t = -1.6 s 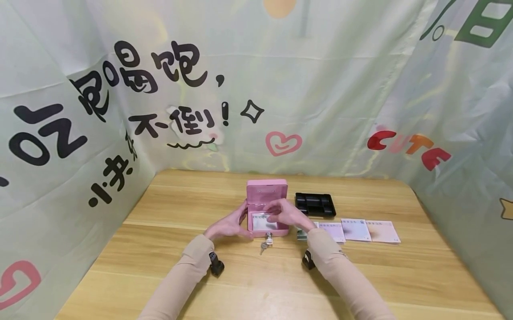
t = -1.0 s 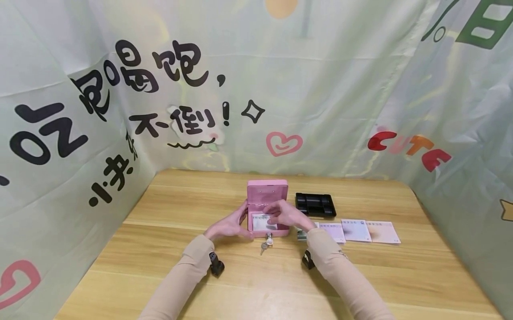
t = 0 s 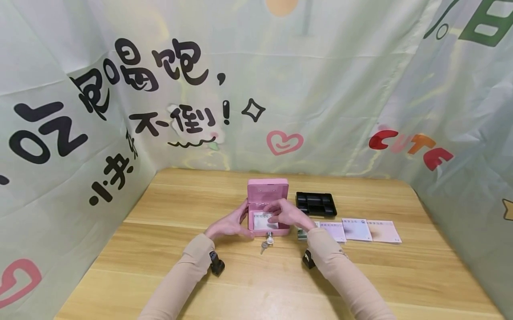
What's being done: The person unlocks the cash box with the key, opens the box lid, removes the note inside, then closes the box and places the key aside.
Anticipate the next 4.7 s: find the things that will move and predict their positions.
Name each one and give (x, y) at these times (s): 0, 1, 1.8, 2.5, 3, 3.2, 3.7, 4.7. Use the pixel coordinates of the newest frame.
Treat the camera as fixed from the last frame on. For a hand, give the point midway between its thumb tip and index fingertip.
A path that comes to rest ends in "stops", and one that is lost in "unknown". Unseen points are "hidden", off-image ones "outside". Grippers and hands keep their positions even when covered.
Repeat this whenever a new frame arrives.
pale green folded banknote: (265, 221) (265, 219) (263, 218) (263, 219) (263, 218) (263, 217) (264, 214) (273, 214)
right hand: (271, 218) (272, 214) (272, 212) (273, 213) (272, 210) (273, 210) (275, 206) (286, 206)

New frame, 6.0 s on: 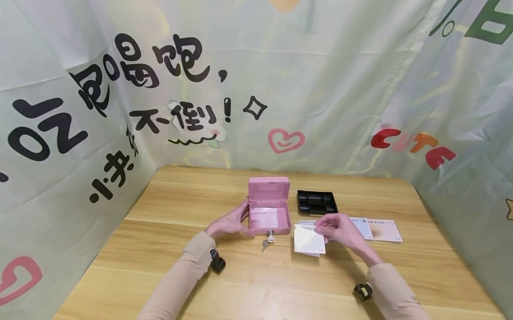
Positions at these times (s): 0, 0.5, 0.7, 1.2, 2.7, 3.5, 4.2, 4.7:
pale green folded banknote: (309, 240) (317, 249) (317, 253) (315, 256) stops
right hand: (320, 231) (328, 241) (328, 245) (325, 249) (325, 248) (313, 221) (273, 212) (271, 213)

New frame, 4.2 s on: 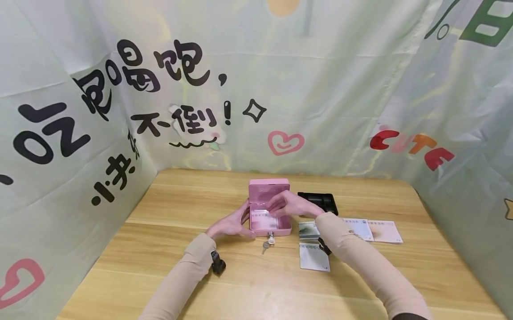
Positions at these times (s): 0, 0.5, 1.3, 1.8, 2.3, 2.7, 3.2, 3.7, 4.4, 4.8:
pink folded banknote: (265, 220) (265, 220) (264, 219) (264, 219) (264, 218) (266, 214) (266, 209) (277, 212) (305, 225) (318, 230)
right hand: (273, 213) (271, 215) (272, 214) (274, 213) (274, 213) (277, 206) (280, 201) (292, 205) (319, 216) (333, 222)

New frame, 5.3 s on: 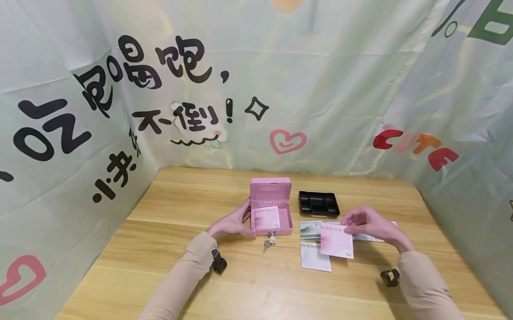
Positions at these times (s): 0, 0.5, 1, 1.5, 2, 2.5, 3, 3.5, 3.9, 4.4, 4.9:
pink folded banknote: (337, 241) (343, 253) (346, 257) (348, 259) (348, 260) (343, 271) stops
right hand: (350, 230) (357, 242) (358, 246) (357, 248) (357, 248) (360, 244) (342, 226) (306, 214) (284, 212) (274, 218) (274, 220)

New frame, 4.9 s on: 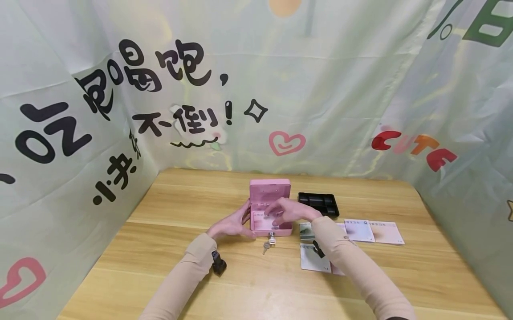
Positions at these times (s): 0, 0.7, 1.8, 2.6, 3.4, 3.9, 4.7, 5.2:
pink folded banknote: (265, 220) (265, 220) (265, 220) (264, 219) (268, 213) (273, 208) (292, 211) (306, 217)
right hand: (273, 221) (271, 219) (272, 220) (274, 214) (280, 207) (287, 203) (308, 206) (321, 211)

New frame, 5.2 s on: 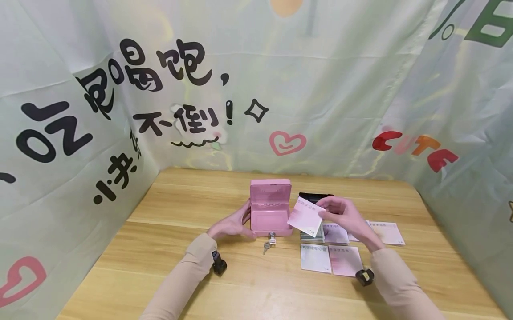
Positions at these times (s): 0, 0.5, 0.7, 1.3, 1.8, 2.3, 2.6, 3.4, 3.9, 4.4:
pink folded banknote: (307, 217) (328, 224) (340, 225) (371, 238) (381, 252) (383, 260) stops
right hand: (322, 212) (344, 218) (357, 220) (387, 230) (393, 241) (393, 249) (392, 250) (392, 250) (396, 247) (394, 233)

